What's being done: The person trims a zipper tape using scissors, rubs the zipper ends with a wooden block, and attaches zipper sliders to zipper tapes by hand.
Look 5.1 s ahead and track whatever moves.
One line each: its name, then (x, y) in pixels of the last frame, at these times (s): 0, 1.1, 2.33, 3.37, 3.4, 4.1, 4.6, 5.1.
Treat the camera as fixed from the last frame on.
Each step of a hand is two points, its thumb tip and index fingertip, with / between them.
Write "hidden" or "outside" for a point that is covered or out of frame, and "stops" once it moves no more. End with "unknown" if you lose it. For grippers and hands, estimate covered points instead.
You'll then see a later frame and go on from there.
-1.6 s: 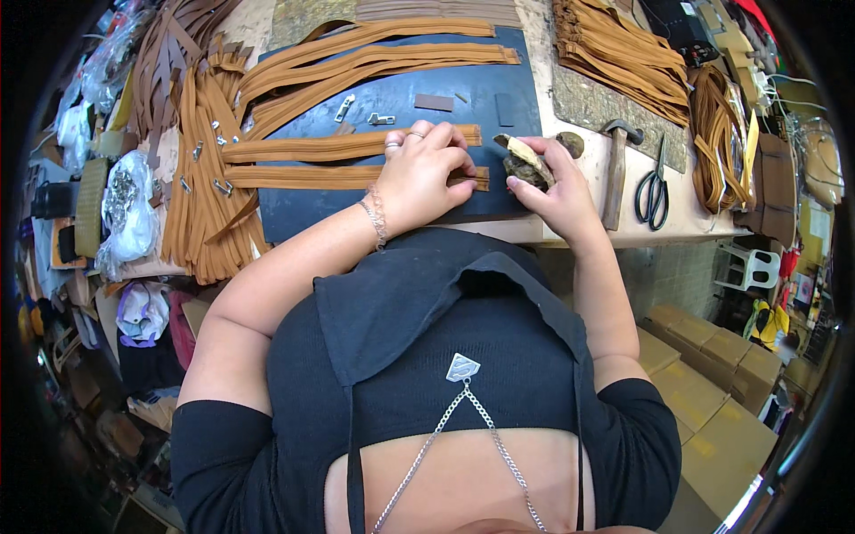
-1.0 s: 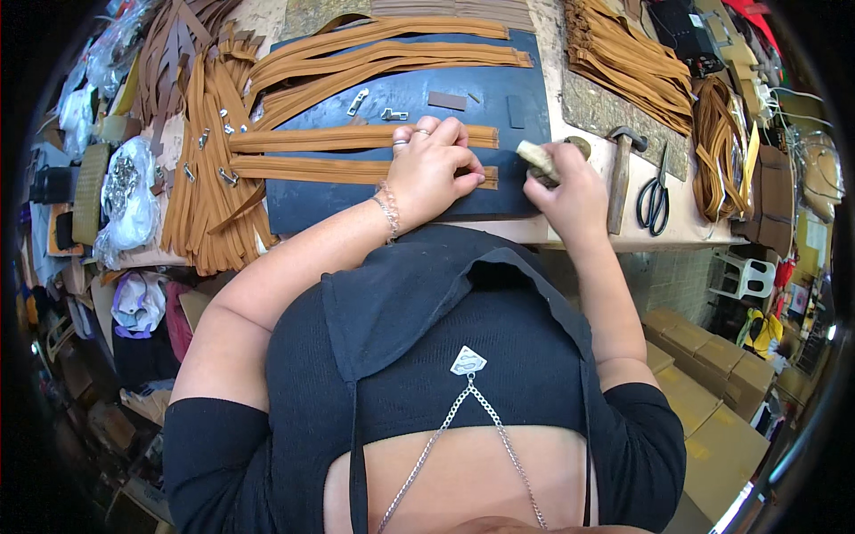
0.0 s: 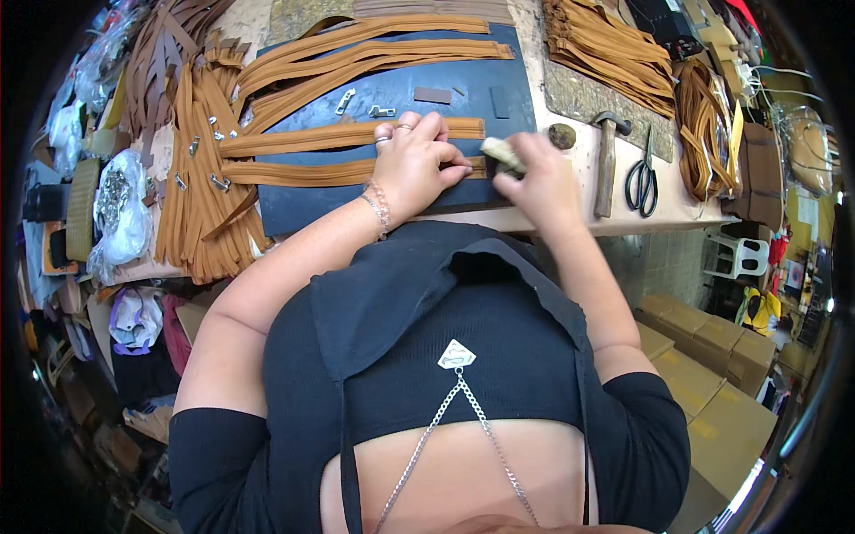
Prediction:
pale wooden block: (504, 156) (521, 144) (483, 154) (481, 147) (492, 147) (482, 151) (508, 154) (483, 137)
right hand: (504, 173)/(515, 145) (506, 165)/(531, 130) (475, 172)/(496, 132) (479, 174)/(497, 133) (487, 174)/(505, 134) (483, 176)/(498, 134) (499, 176)/(516, 136) (485, 165)/(499, 124)

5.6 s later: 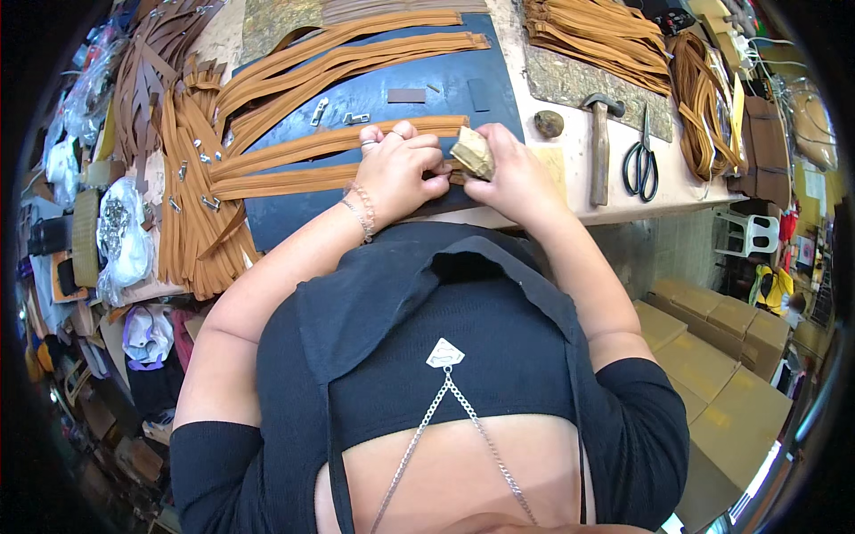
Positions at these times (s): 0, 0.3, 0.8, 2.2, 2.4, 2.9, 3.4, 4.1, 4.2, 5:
pale wooden block: (473, 154) (461, 149) (485, 153) (466, 153) (477, 145) (492, 142) (483, 154) (558, 95) (564, 70) (479, 135)
tan zipper tape: (335, 140) (335, 140) (335, 140) (335, 140) (335, 140) (335, 140) (335, 140) (335, 140) (335, 140) (333, 159)
left hand: (443, 177)/(429, 176) (442, 175)/(427, 175) (440, 177)/(428, 174) (440, 177)/(433, 175) (441, 178)/(433, 176) (440, 179)/(433, 175) (440, 179)/(431, 176) (438, 174)/(430, 174) (438, 174)/(427, 173) (439, 151)/(430, 149)
right hand: (472, 177)/(482, 133) (465, 174)/(477, 129) (482, 180)/(494, 136) (470, 168)/(480, 125) (469, 162)/(487, 121) (472, 160)/(493, 119) (478, 172)/(488, 131) (530, 108)/(568, 75) (538, 81)/(579, 50) (478, 156)/(491, 110)

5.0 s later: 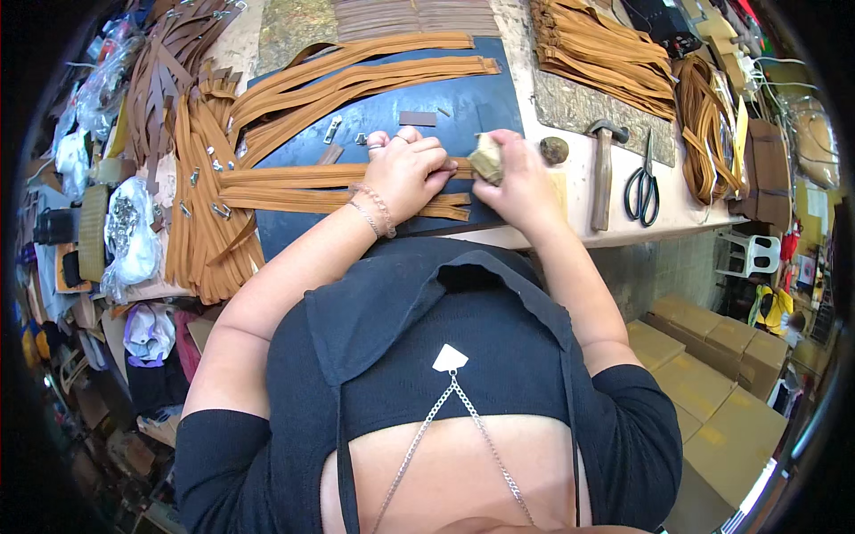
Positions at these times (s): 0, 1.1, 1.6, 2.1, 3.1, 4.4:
pale wooden block: (486, 159) (471, 149) (486, 161) (494, 166) (489, 164) (494, 157)
right hand: (484, 179)/(499, 135) (470, 170)/(486, 123) (479, 182)/(490, 137) (488, 187)/(497, 143) (484, 184)/(493, 141) (487, 179)/(498, 137)

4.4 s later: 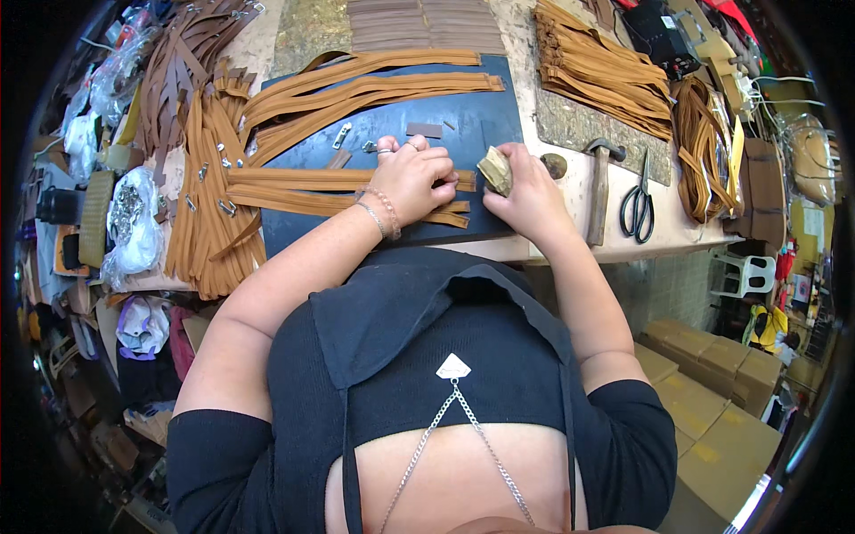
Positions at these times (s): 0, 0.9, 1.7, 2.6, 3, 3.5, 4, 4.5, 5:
pale wooden block: (496, 171) (488, 160) (478, 166) (481, 170) (486, 168) (498, 167) (499, 176) stops
right hand: (488, 193)/(500, 152) (477, 179)/(495, 138) (473, 181)/(488, 141) (475, 187)/(486, 146) (479, 186)/(493, 145) (488, 185)/(504, 146) (492, 193)/(505, 153) stops

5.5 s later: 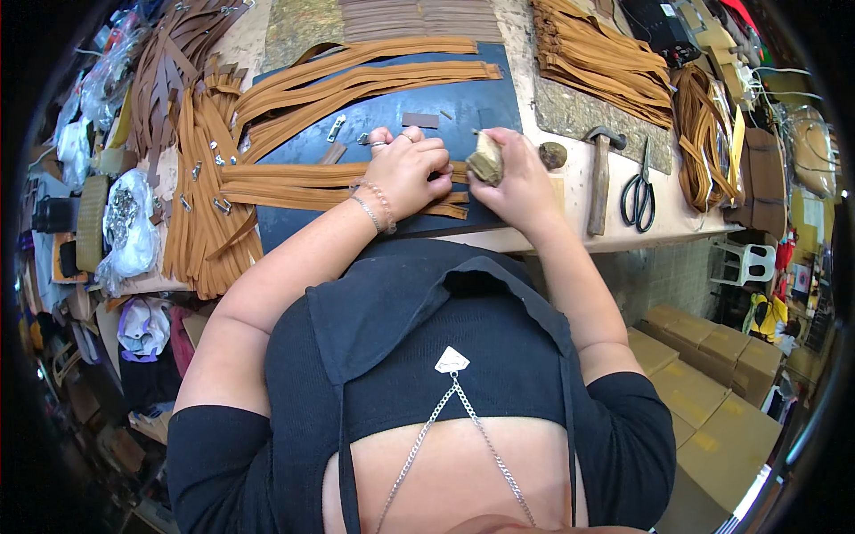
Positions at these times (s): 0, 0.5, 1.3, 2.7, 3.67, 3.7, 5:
pale wooden block: (485, 159) (544, 108) stops
tan zipper tape: (337, 200) (337, 200) (409, 195) (416, 212) (421, 205) (421, 206) (428, 225)
tan zipper tape: (343, 175) (342, 165) (305, 173) stops
metal zipper slider: (363, 139) (363, 139) hidden (392, 202) (394, 214) (394, 215) (411, 209)
left hand: (444, 178)/(436, 173) (440, 174)/(433, 170) (422, 138)/(419, 132) (381, 211)/(383, 202) (382, 228)/(375, 214) (382, 228)/(375, 215) (396, 209)/(406, 214)
right hand: (476, 181)/(486, 138) (520, 129)/(545, 88) (453, 170)/(474, 115) (444, 222)/(424, 206) (457, 221)/(429, 217) (457, 222)/(429, 218) (429, 227)/(432, 208)

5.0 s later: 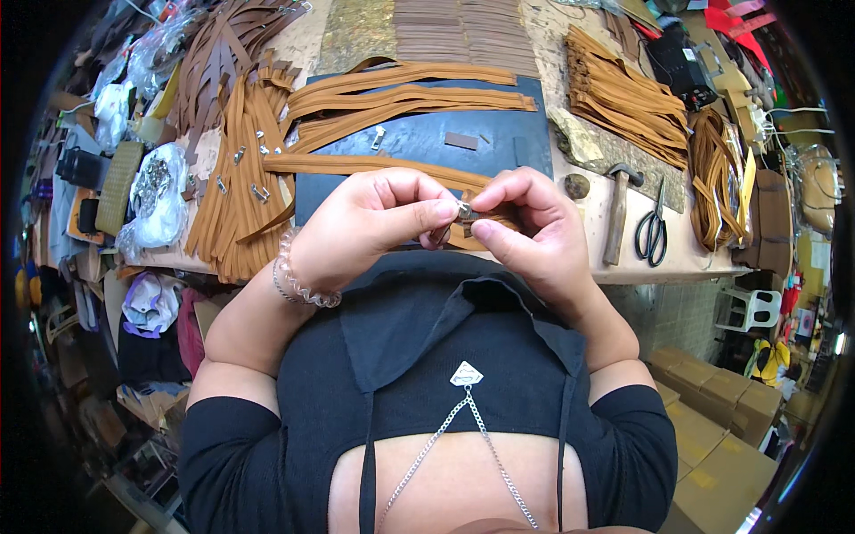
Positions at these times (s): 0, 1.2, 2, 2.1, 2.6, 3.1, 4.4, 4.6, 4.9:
tan zipper tape: (468, 232) (486, 204) (496, 206) (497, 205) (496, 217) (497, 225) (495, 232) (494, 226) (488, 228)
metal zipper slider: (462, 210) (475, 198) (479, 206) (480, 205) (483, 226) (492, 237) (480, 236) (478, 229) (469, 233)
left hand: (447, 209)/(452, 217) (457, 197)/(461, 204) (465, 207)/(468, 210) (466, 207)/(469, 209) (474, 248)/(464, 224) (476, 246)/(482, 223) (463, 253)/(467, 228) (464, 249)/(462, 219) (461, 257)/(451, 229)
right hand: (474, 229)/(478, 213) (476, 216)/(495, 198) (482, 231)/(520, 194) (482, 232)/(523, 197) (479, 240)/(516, 211) (487, 238)/(516, 205) (482, 236)/(529, 244) (480, 233)/(524, 232) (475, 243)/(511, 238)

